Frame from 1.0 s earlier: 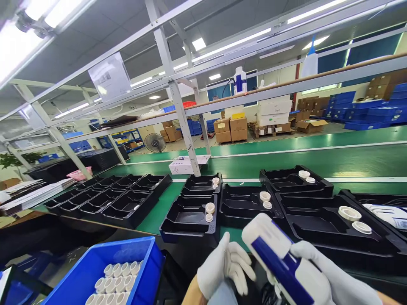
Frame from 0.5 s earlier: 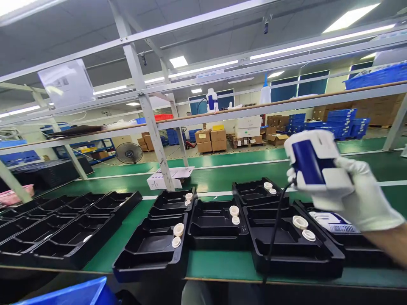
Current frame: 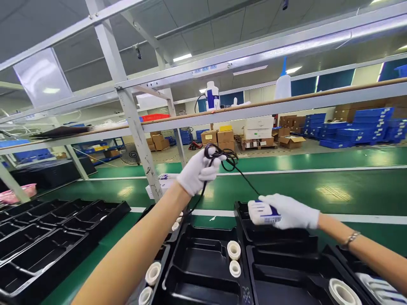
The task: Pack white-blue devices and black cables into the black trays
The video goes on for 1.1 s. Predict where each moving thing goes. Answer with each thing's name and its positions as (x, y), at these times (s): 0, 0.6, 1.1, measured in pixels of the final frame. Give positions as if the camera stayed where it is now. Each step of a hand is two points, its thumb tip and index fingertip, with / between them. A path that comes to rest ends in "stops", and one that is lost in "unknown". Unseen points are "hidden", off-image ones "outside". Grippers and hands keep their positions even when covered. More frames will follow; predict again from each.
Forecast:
white-blue device: (266, 212) (260, 217) (260, 217)
black cable: (222, 158) (242, 160) (268, 151)
left hand: (212, 152)/(221, 155) (238, 152)/(243, 163) (269, 150)/(258, 145)
right hand: (276, 222)/(259, 199) (257, 186)/(257, 175) (251, 160)/(253, 167)

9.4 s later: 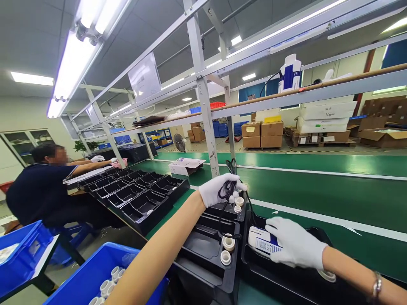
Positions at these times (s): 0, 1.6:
white-blue device: (268, 243) (278, 249)
black cable: (229, 188) (281, 232)
left hand: (239, 179)/(244, 186) (272, 235)/(268, 238)
right hand: (269, 242)/(264, 226) (292, 235)/(282, 234)

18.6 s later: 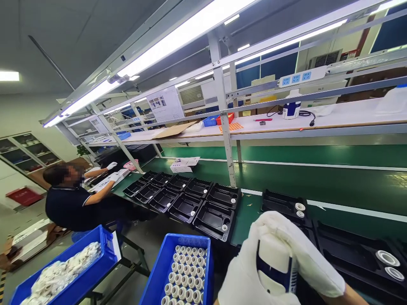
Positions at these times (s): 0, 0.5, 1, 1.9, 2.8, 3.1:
white-blue device: (276, 264) (260, 251) (255, 268) (321, 172) (279, 192) (279, 192)
black cable: hidden hidden hidden (295, 188) (271, 162) (280, 162)
left hand: outside/(253, 231) (269, 276)/(238, 234) (261, 295)/(244, 249) (234, 220)/(238, 223) (268, 157)/(267, 161) (278, 148)/(280, 153)
right hand: (271, 222)/(260, 219) (269, 212)/(262, 212) (278, 294)/(246, 247) (316, 174)/(315, 172) (280, 180)/(282, 176) (272, 168)/(272, 174)

